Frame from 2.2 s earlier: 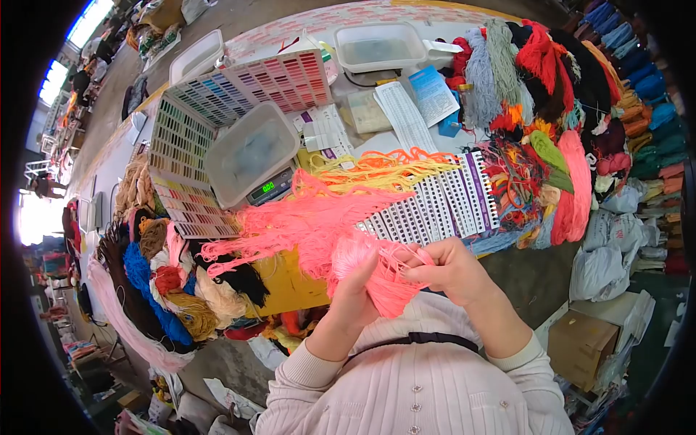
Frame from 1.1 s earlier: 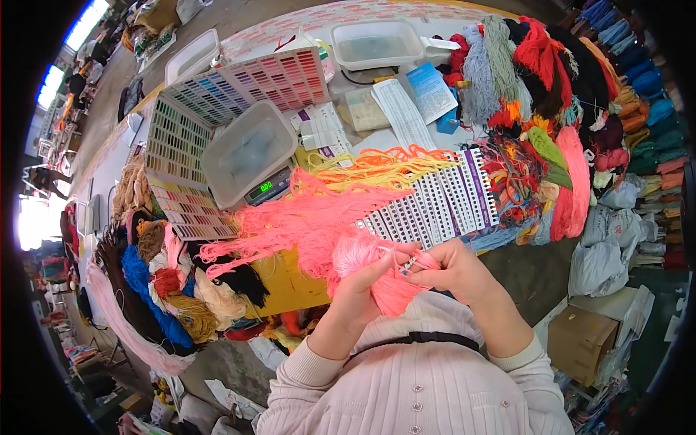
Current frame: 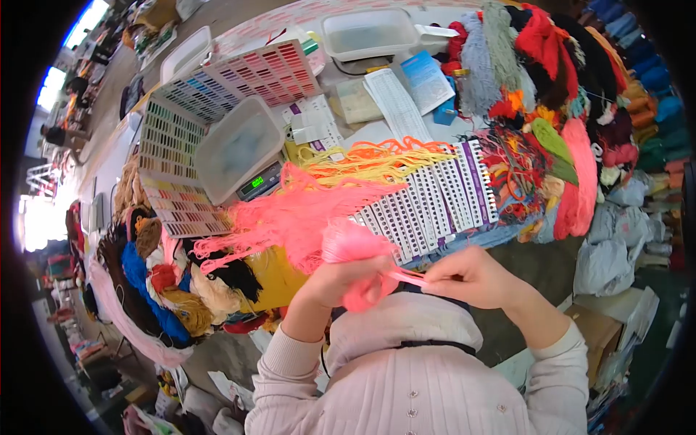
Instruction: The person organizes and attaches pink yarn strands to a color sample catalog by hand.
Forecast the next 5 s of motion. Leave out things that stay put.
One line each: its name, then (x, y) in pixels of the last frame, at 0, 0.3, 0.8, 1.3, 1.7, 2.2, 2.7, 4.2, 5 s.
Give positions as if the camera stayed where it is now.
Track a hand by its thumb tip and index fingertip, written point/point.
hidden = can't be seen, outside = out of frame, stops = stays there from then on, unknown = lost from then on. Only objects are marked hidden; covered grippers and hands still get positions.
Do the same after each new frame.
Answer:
large pink yarn skein: (355, 250) (286, 269) (324, 214) (381, 191) (389, 181) (390, 173) (380, 176) (398, 169) (391, 180)
thin bunch of pink yarn strands: (408, 277) (455, 195) (498, 144) (467, 159) (463, 157) (465, 157) (464, 162) (455, 163) (416, 178)
left hand: (381, 252)/(377, 274) (250, 260)/(259, 259) (353, 205)/(352, 201) (418, 189)/(419, 191) (422, 179)/(422, 181) (407, 175)/(415, 179) (395, 176)/(400, 177) (412, 171)/(417, 176) (408, 185)/(402, 182)
right hand: (433, 285)/(431, 288) (531, 160)/(535, 170) (463, 167)/(461, 167) (429, 187)/(427, 173) (432, 186)/(427, 173) (429, 179)/(428, 171) (431, 180)/(430, 172) (426, 176)/(422, 171) (424, 179)/(421, 172)

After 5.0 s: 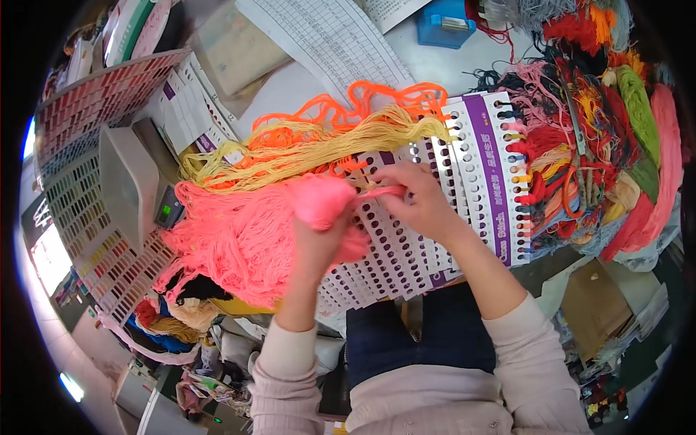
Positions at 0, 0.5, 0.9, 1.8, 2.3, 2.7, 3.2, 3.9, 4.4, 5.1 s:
large pink yarn skein: (319, 202) (159, 344) (225, 434) outside outside outside outside outside stops
thin bunch of pink yarn strands: (370, 196) (285, 219) hidden hidden hidden hidden hidden hidden hidden hidden
white and purple perforated card: (398, 239) (390, 257) hidden hidden hidden hidden hidden hidden hidden hidden
left hand: (353, 210)/(345, 198) (137, 361)/(152, 363) outside/(260, 429) outside outside outside outside outside outside outside
right hand: (386, 199)/(380, 183) (376, 214)/(365, 182) outside outside outside outside outside outside outside outside

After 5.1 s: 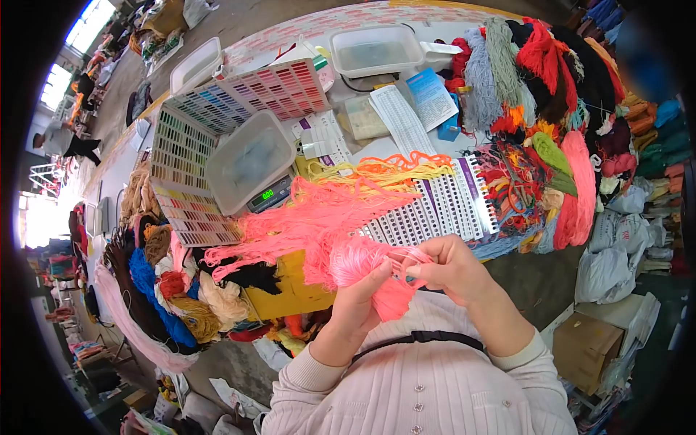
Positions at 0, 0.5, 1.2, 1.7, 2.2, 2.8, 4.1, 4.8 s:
large pink yarn skein: (357, 263) (359, 262) (380, 257) (283, 295) (385, 197) (401, 194) (341, 212) (395, 220)
thin bunch of pink yarn strands: hidden hidden (442, 273) (507, 221) (488, 167) (482, 168) (390, 199) (407, 172)
left hand: (385, 261)/(395, 249) (387, 258)/(400, 254) (408, 270)/(410, 285) (208, 301)/(212, 296) (425, 188)/(424, 190) (435, 193)/(436, 194) (308, 190)/(316, 187) (408, 216)/(424, 209)
right hand: (409, 270)/(409, 273) (404, 276)/(406, 282) (468, 290)/(464, 283) (590, 169)/(591, 175) (443, 182)/(444, 180) (442, 203)/(440, 189) (436, 193)/(437, 185) (431, 226)/(425, 229)

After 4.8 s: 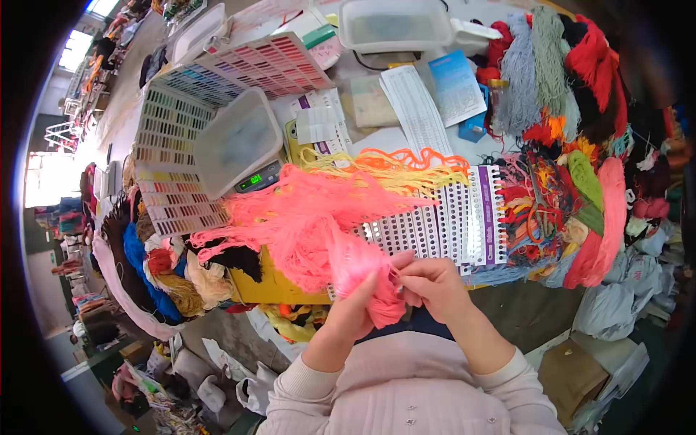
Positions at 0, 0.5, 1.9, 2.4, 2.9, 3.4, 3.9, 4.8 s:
large pink yarn skein: (357, 268) (321, 314) (279, 320) (283, 318) (280, 319) (285, 315) (292, 317) (281, 316)
left hand: (372, 270)/(402, 256) (353, 327)/(387, 312) (308, 330)/(334, 321) (299, 325)/(347, 300) (297, 322)/(344, 311) (295, 315)/(345, 311) (295, 322)/(353, 301) (315, 329)/(327, 348)
right hand: (404, 281)/(396, 282) (375, 338)/(369, 335) (337, 350)/(331, 350) (333, 343)/(322, 331) (334, 349)/(329, 348) (335, 342)/(338, 346) (329, 342)/(326, 343) (367, 365)/(356, 365)

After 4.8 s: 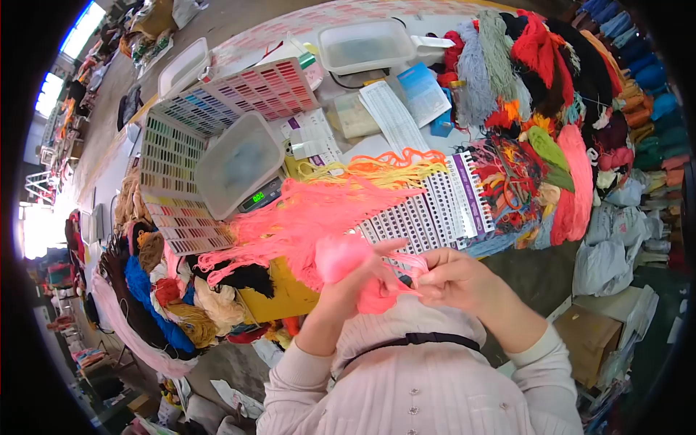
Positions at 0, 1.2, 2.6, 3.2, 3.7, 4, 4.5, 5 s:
large pink yarn skein: (344, 259) (395, 188) (419, 183) (330, 206) (403, 211) (399, 227) (382, 264) (370, 282)
thin bunch of pink yarn strands: (409, 264) (488, 157) (488, 163) (390, 197) (417, 166) hidden hidden hidden
left hand: (375, 260)/(387, 277) (435, 189)/(432, 191) (442, 186)/(440, 185) (298, 179)/(304, 176) (414, 210)/(421, 211) (418, 230)/(431, 224) (411, 268)/(426, 257) (392, 281)/(417, 271)
right hand: (424, 277)/(415, 282) (444, 180)/(445, 176) (444, 190)/(444, 181) (437, 189)/(439, 179) (434, 214)/(431, 208) (440, 237)/(436, 240) (434, 281)/(428, 279) (423, 290)/(417, 294)

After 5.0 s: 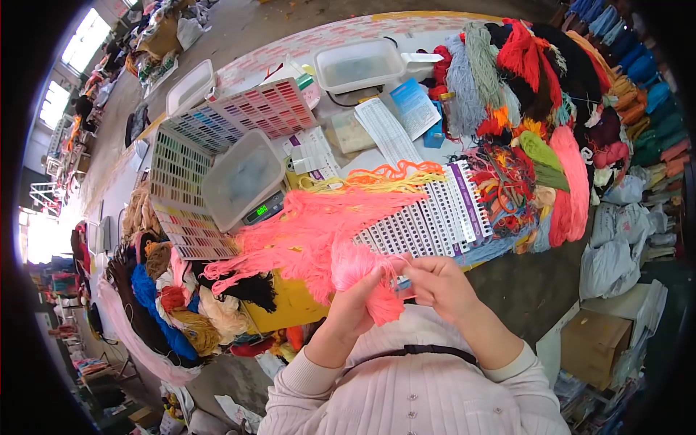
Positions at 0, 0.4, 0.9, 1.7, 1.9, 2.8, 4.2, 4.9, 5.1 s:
large pink yarn skein: (357, 269) (352, 270) (353, 269) (350, 266) (350, 263) (352, 261) (265, 292) (407, 195) (406, 194)
thin bunch of pink yarn strands: hidden hidden hidden hidden hidden (398, 250) (565, 193) (482, 166) (477, 171)
left hand: (376, 267)/(402, 259) (370, 267)/(401, 261) (364, 267)/(399, 256) (369, 263)/(393, 251) (363, 257)/(393, 248) (380, 268)/(388, 253) (200, 308)/(210, 301) (439, 198)/(439, 202) (437, 197)/(438, 198)
right hand: (407, 277)/(402, 281) (411, 270)/(409, 273) (405, 266)/(401, 273) (396, 273)/(392, 272) (400, 271)/(399, 274) (396, 266)/(391, 267) (576, 155)/(574, 156) (448, 189)/(448, 180) (442, 202)/(441, 185)

